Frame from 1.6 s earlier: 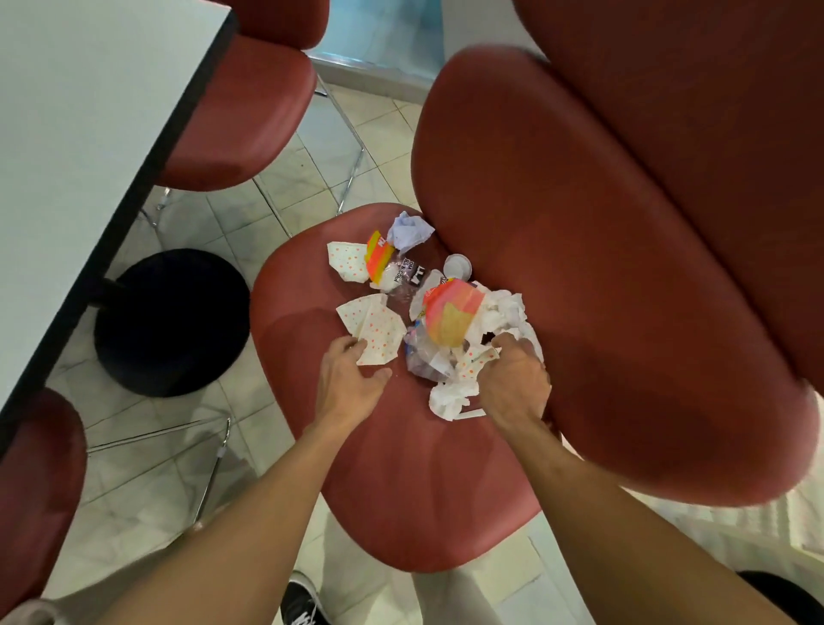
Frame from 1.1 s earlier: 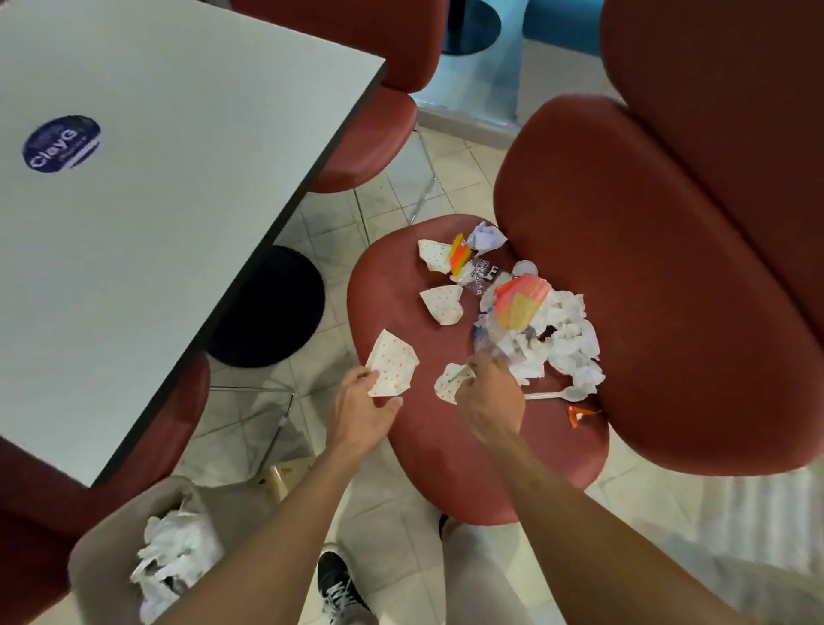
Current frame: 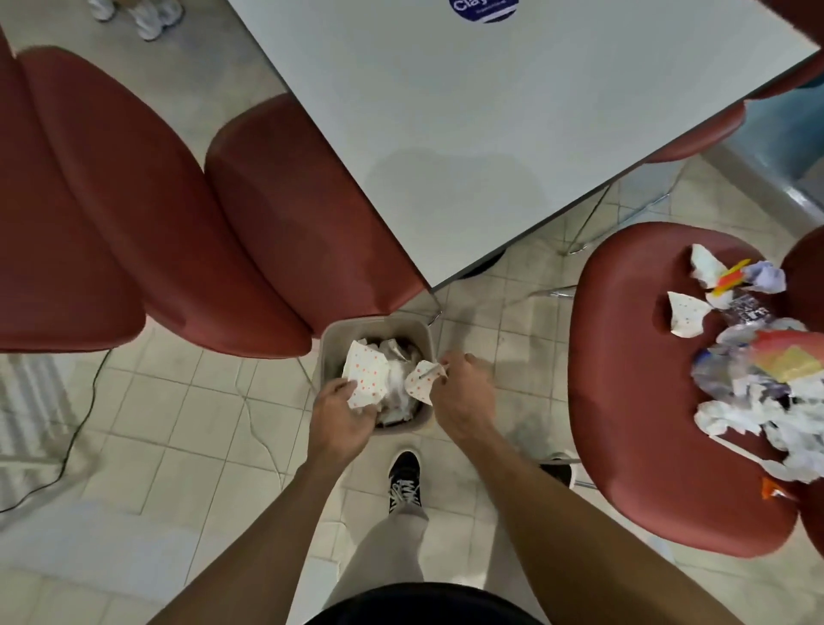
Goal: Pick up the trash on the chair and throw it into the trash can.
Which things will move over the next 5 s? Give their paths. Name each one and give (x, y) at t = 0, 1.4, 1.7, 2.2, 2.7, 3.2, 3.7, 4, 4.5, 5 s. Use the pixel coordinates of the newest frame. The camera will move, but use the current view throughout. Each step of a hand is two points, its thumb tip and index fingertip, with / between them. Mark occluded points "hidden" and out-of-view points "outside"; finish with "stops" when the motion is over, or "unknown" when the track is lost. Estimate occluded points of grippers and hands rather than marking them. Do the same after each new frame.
flattened polka-dot paper cup: (366, 374) (340, 387) stops
flattened polka-dot paper cup: (706, 265) (706, 265) (706, 265) (706, 265) (697, 272) (681, 284) (620, 322) (542, 340) (430, 347) (342, 347)
flattened polka-dot paper cup: (688, 314) (688, 314) (688, 314) (688, 314) (682, 314) (694, 324) (682, 349) (626, 348) (497, 339) (409, 349)
left hand: (372, 405)/(353, 384) (603, 366)/(594, 330) (686, 331)/(678, 302) (720, 284)/(717, 264) (704, 276)/(707, 266) (689, 283)/(695, 272) (633, 327)/(639, 313) (554, 351)/(559, 336) (429, 362)/(432, 347) (352, 356)/(344, 347)
right hand: (449, 379)/(443, 356) (703, 362)/(711, 339) (748, 339)/(755, 319) (697, 321)/(710, 307) (679, 316)/(689, 308) (703, 326)/(710, 323) (699, 362)/(707, 351) (642, 369)/(652, 354) (495, 364)/(513, 346) (392, 366)/(415, 340)

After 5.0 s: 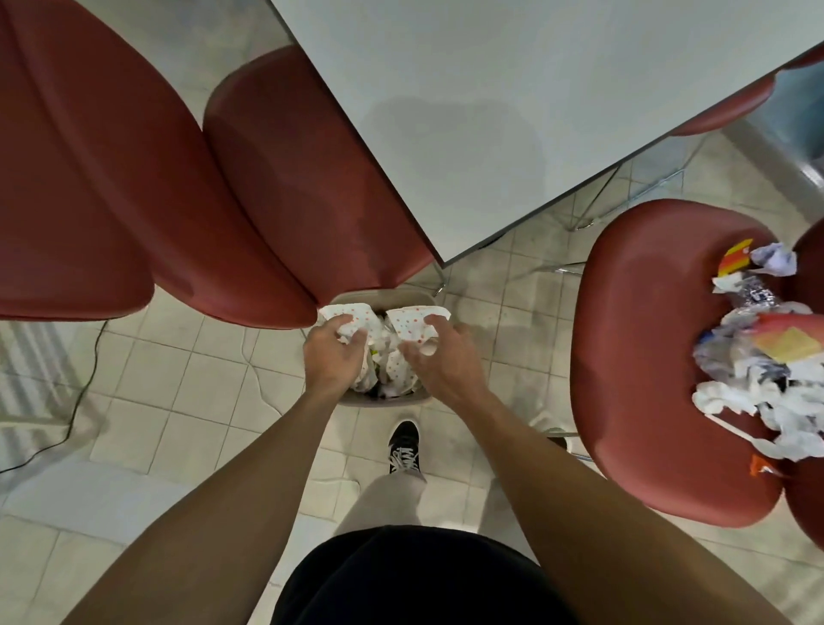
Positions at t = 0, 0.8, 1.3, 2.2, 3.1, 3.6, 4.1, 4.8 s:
crumpled white tissue: (721, 398) (721, 398) (721, 398) (723, 404) (727, 383) (582, 347) (415, 329) (376, 345)
crumpled white tissue: (798, 442) (798, 442) (798, 442) (797, 419) (812, 409) (668, 365) (463, 326) (397, 350)
left hand: (361, 329)/(353, 320) (478, 340)/(473, 323) (662, 356)/(655, 333) (720, 398)/(733, 398) (727, 380)/(741, 377) (572, 357)/(583, 348) (408, 351)/(413, 336) (397, 386)/(394, 392)
right hand: (403, 341)/(426, 315) (519, 361)/(534, 332) (697, 392)/(712, 374) (789, 441)/(793, 416) (812, 440)/(797, 422) (674, 391)/(655, 373) (484, 344)/(471, 336) (404, 385)/(403, 385)

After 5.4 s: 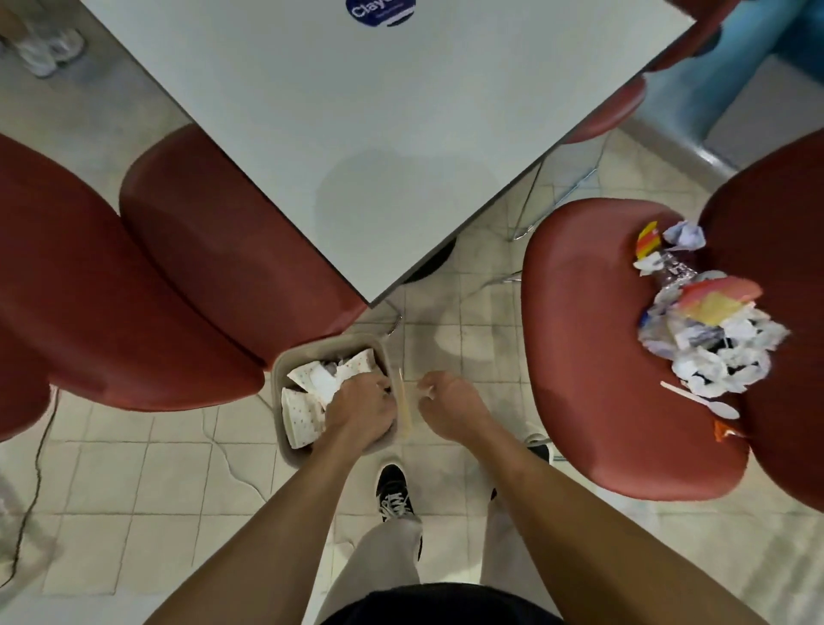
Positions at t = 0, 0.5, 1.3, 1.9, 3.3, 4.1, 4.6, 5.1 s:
crumpled white tissue: (370, 401) (397, 405) hidden hidden hidden hidden hidden hidden
crumpled white tissue: hidden hidden (797, 299) (763, 310) (671, 364) (371, 394) (304, 433) (295, 401)
crumpled white tissue: hidden hidden (801, 324) (774, 331) (719, 341) (461, 394) (350, 393) (322, 384)
orange and yellow snack wrapper: (717, 300) (717, 300) (717, 300) (668, 291) (647, 271) stops
left hand: (388, 389)/(393, 390) (541, 359)/(548, 351) (755, 313)/(761, 299) (744, 309)/(757, 300) (677, 330)/(680, 326) (379, 386)/(384, 379) (305, 408)/(303, 403) (306, 408)/(305, 388)
right hand: (430, 402)/(418, 382) (617, 383)/(611, 355) (779, 348)/(784, 328) (733, 333)/(750, 316) (705, 358)/(705, 341) (458, 407)/(459, 376) (353, 405)/(350, 375) (333, 399)/(330, 364)

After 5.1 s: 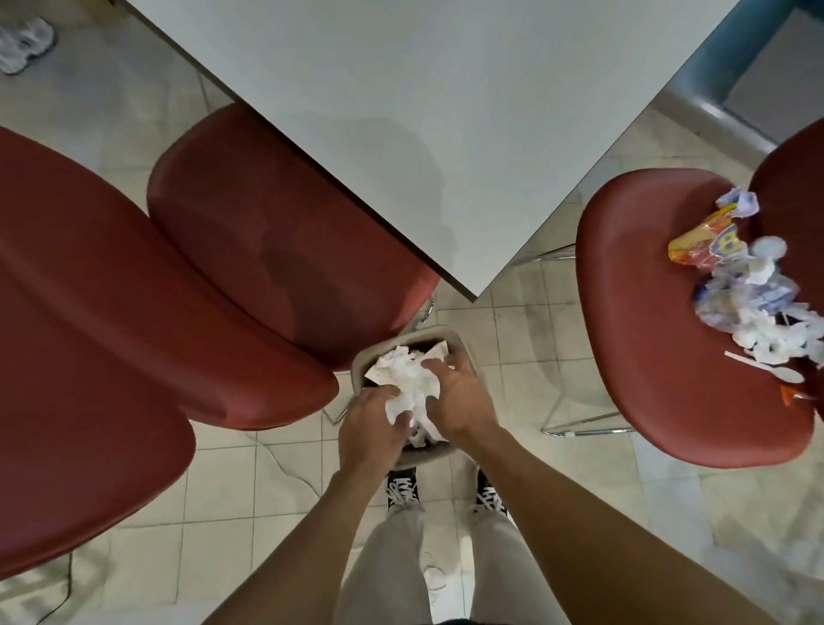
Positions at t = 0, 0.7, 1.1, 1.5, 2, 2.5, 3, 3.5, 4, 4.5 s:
twisted white tissue strip: (812, 326) (812, 326) (812, 326) (812, 326) (820, 346) outside outside (764, 297) (563, 332) (413, 401)
crumpled white tissue: (769, 336) (769, 336) (769, 336) (769, 336) (773, 354) (807, 350) outside (763, 330) (620, 341) (475, 374)
left hand: (406, 409)/(399, 388) (590, 369)/(580, 342) (746, 328)/(743, 307) (817, 320)/(818, 304) outside/(819, 316) outside outside (751, 289)/(755, 283) (548, 339)/(552, 336) (403, 403)/(402, 398)
right hand: (434, 398)/(423, 361) (642, 388)/(641, 354) (788, 361)/(787, 334) (822, 358)/outside (777, 349)/(780, 345) (815, 360)/(812, 345) outside (787, 339)/(768, 321) (638, 352)/(623, 335) (487, 406)/(466, 388)

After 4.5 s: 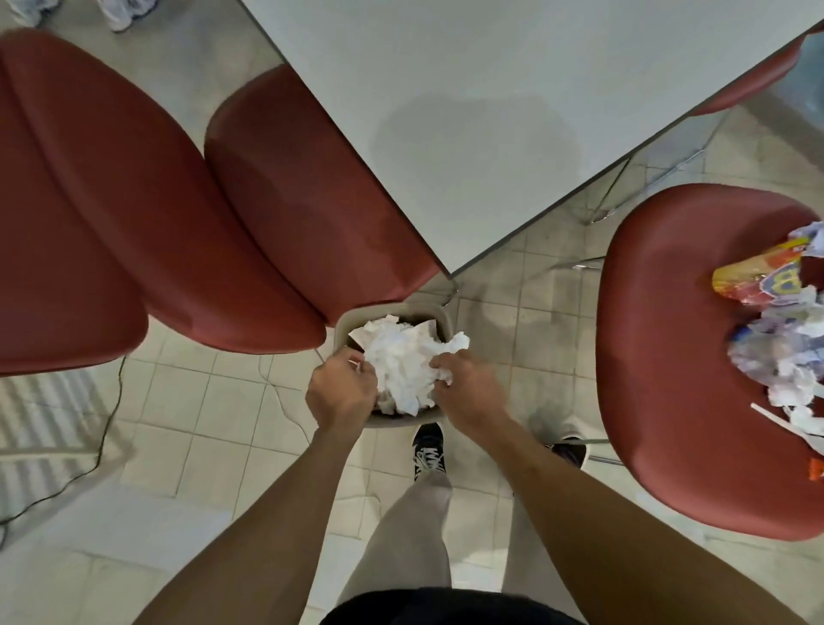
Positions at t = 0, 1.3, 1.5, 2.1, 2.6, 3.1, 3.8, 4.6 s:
crumpled white tissue: (815, 311) (815, 311) (815, 311) (815, 311) (818, 314) outside (620, 342) (368, 360)
crumpled white tissue: (793, 388) (793, 388) (793, 388) (793, 388) (791, 377) outside (703, 357) (423, 341)
left hand: (363, 364)/(365, 360) (663, 345)/(643, 323) (751, 351)/(732, 329) outside (812, 328)/outside outside (635, 347)/(636, 336) (374, 356)/(366, 344)
right hand: (443, 386)/(430, 365) (676, 390)/(672, 357) (762, 403)/(759, 368) (823, 399)/outside (805, 395)/(807, 373) outside (702, 373)/(705, 370) (422, 348)/(431, 324)

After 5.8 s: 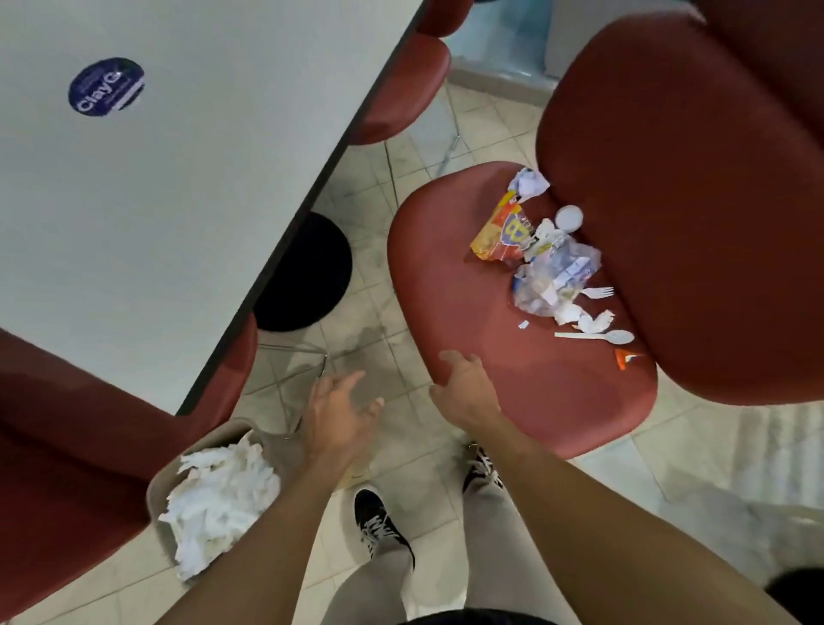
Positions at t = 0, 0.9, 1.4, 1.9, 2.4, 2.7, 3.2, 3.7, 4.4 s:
small white tissue scrap: (569, 314) (569, 314) (579, 317) (560, 320) (474, 364) (394, 405) (267, 479) (193, 514) hidden
small white tissue wad: (596, 322) (596, 322) (600, 321) (605, 323) (539, 353) (465, 387) (326, 449) (238, 480) hidden
left hand: (377, 397)/(359, 369) (567, 328)/(590, 308) (569, 319)/(584, 310) (572, 331)/(566, 308) (494, 375)/(479, 345) (412, 416)/(396, 382) (283, 487)/(264, 458) (204, 519)/(180, 503) (197, 518)/(161, 500)
right hand: (437, 387)/(442, 353) (598, 329)/(603, 306) (603, 321)/(601, 314) (610, 326)/(604, 314) (545, 357)/(543, 340) (470, 391)/(468, 372) (331, 451)/(331, 429) (232, 486)/(232, 462) (204, 500)/(210, 456)

